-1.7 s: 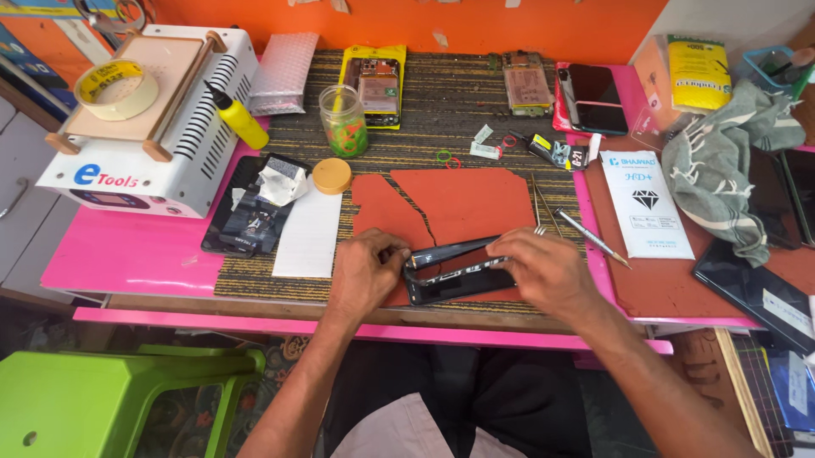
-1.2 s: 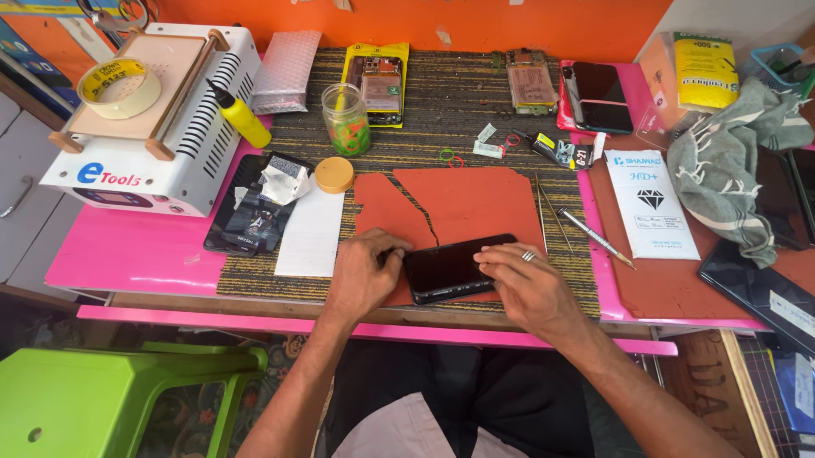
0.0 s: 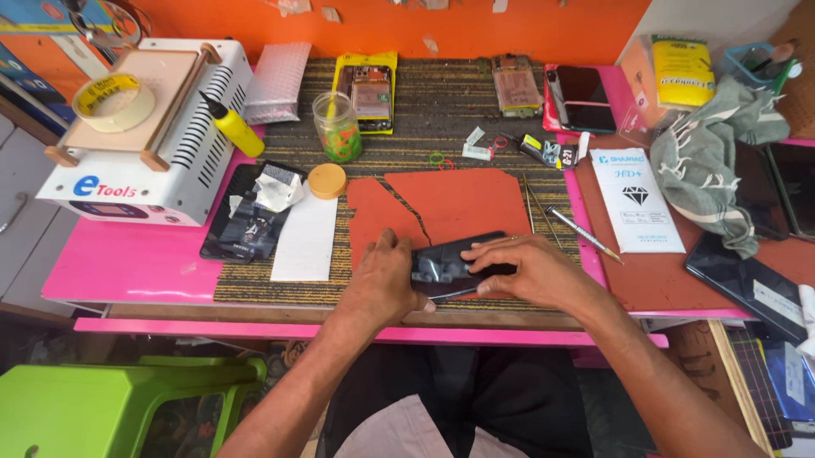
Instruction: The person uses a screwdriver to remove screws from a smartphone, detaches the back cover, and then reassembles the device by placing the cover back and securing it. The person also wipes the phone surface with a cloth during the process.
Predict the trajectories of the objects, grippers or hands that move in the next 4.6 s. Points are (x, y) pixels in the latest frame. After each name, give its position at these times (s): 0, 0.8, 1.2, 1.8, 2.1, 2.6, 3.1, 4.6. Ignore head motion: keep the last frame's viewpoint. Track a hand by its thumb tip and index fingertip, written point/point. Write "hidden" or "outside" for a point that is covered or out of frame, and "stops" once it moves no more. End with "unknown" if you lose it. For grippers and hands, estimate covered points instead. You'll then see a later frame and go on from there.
black smartphone: (458, 266) (472, 199) (484, 199) (485, 204) (493, 209) (494, 213) (482, 237) (460, 224)
left hand: (430, 311)/(408, 249) (432, 181)/(428, 164) (470, 182)/(476, 166) (476, 185)/(472, 153) (484, 166)/(482, 164) (471, 212)/(472, 192) (447, 232)/(455, 222) (442, 221)/(442, 199)
right hand: (480, 291)/(470, 268) (492, 202)/(494, 191) (490, 184)/(495, 158) (498, 197)/(509, 169) (493, 200)/(503, 175) (516, 201)/(532, 181) (493, 232)/(501, 220) (470, 219)/(476, 193)

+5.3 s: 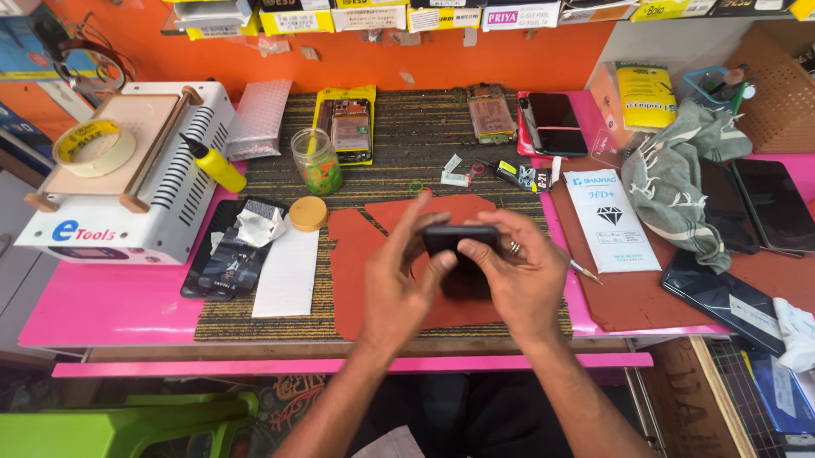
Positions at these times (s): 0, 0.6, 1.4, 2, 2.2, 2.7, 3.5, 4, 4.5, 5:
black smartphone: (463, 257) (450, 274) (456, 275) (460, 276) (472, 287) (478, 259) (460, 271) (386, 255) (442, 245) (446, 251)
left hand: (459, 262)/(432, 208) (483, 281)/(395, 208) (494, 291)/(400, 216) (498, 295)/(408, 218) (508, 308)/(420, 225) (461, 275)/(454, 254) (430, 277)/(430, 250) (398, 237)/(386, 226) (436, 255)/(438, 238) (442, 261)/(435, 252)
right hand: (466, 242)/(483, 217) (474, 249)/(469, 225) (490, 239)/(484, 240) (489, 238)/(483, 238) (509, 226)/(493, 238) (517, 241)/(518, 218) (486, 267)/(488, 252) (460, 208)/(456, 208) (467, 142)/(470, 136) (477, 212)/(469, 195)

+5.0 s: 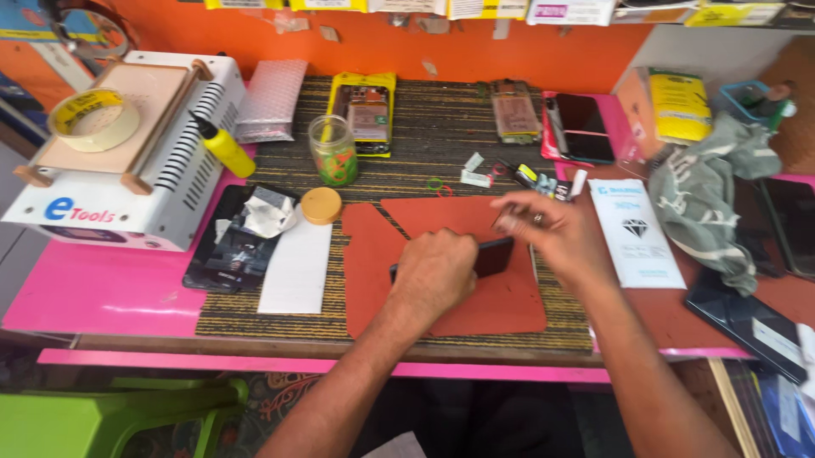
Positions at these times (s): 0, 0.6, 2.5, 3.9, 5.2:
left hand: (464, 271)/(457, 262) (463, 276)/(456, 261) (463, 277)/(451, 280) (462, 282)/(453, 282) (381, 179)/(352, 153)
right hand: (504, 222)/(496, 204) (494, 241)/(487, 215) unknown

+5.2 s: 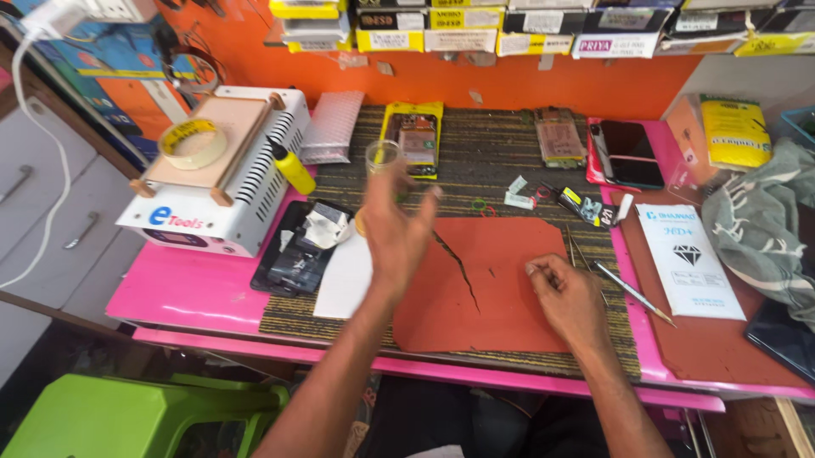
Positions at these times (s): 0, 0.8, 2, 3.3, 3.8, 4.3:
clear jar of rubber bands: (386, 168) (362, 137) stops
tan round jar lid: (360, 223) (360, 223) (363, 110) stops
black phone with pink rubber band: (630, 154) (630, 154) (630, 154) (627, 139) (612, 117) (477, 134)
left hand: (435, 198)/(410, 174) (376, 137)/(336, 100) (373, 125)/(365, 99) (654, 194)/(679, 166) (602, 118)/(599, 98) (487, 153)/(495, 124)

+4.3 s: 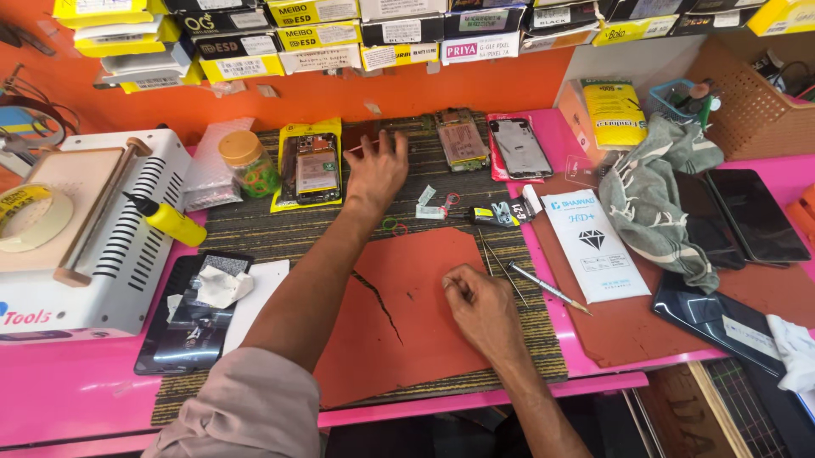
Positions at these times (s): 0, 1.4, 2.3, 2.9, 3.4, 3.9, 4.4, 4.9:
maroon phone back cover: hidden hidden (772, 215) (548, 255) (387, 138) (372, 127) (362, 149) (362, 149)
silver-edged smartphone: (756, 214) (753, 198) (797, 227) (572, 270) (710, 371) outside (733, 399) hidden
left hand: (391, 161)/(395, 130) (445, 226)/(441, 221) (441, 227)/(437, 223) (581, 279)/(543, 235) (415, 159)/(375, 147) (397, 157)/(368, 147) (386, 244)/(374, 212) (385, 262)/(373, 251)
right hand: (447, 282)/(448, 281) (744, 231)/(791, 217) outside/(796, 236) (578, 328)/(573, 285) (753, 453)/(749, 397) outside outside/(760, 413) (789, 349)/(788, 332)

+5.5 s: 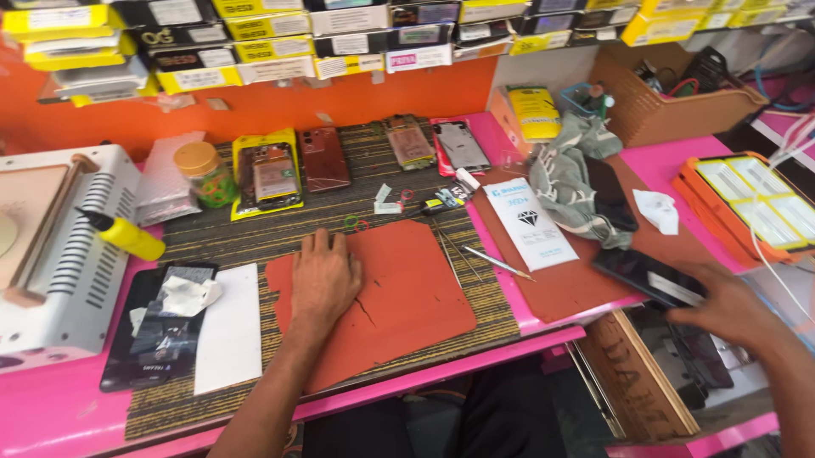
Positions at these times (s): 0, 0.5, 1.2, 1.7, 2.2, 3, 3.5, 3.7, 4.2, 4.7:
dark phone with white label: (652, 279) (701, 269) (701, 269) (701, 269) (701, 269) (701, 269) (701, 269) (701, 269) hidden hidden
clear plastic wrapper: hidden (664, 213) (359, 227) hidden hidden hidden hidden hidden hidden hidden
thin metal hand tools: (498, 263) (498, 263) (498, 263) (498, 263) (498, 263) (460, 236) (464, 234) (585, 132) (636, 77) hidden
left hand: (352, 258)/(339, 243) (353, 257)/(341, 243) (390, 277)/(337, 208) unknown
right hand: (672, 317)/(681, 266) (626, 236)/(636, 212) (397, 268)/(373, 222) (517, 249)/(546, 208) (542, 242)/(568, 212) (462, 248)/(472, 241) (459, 232)/(466, 230) (574, 143)/(574, 141) (627, 79)/(641, 76) (621, 100)/(633, 86)

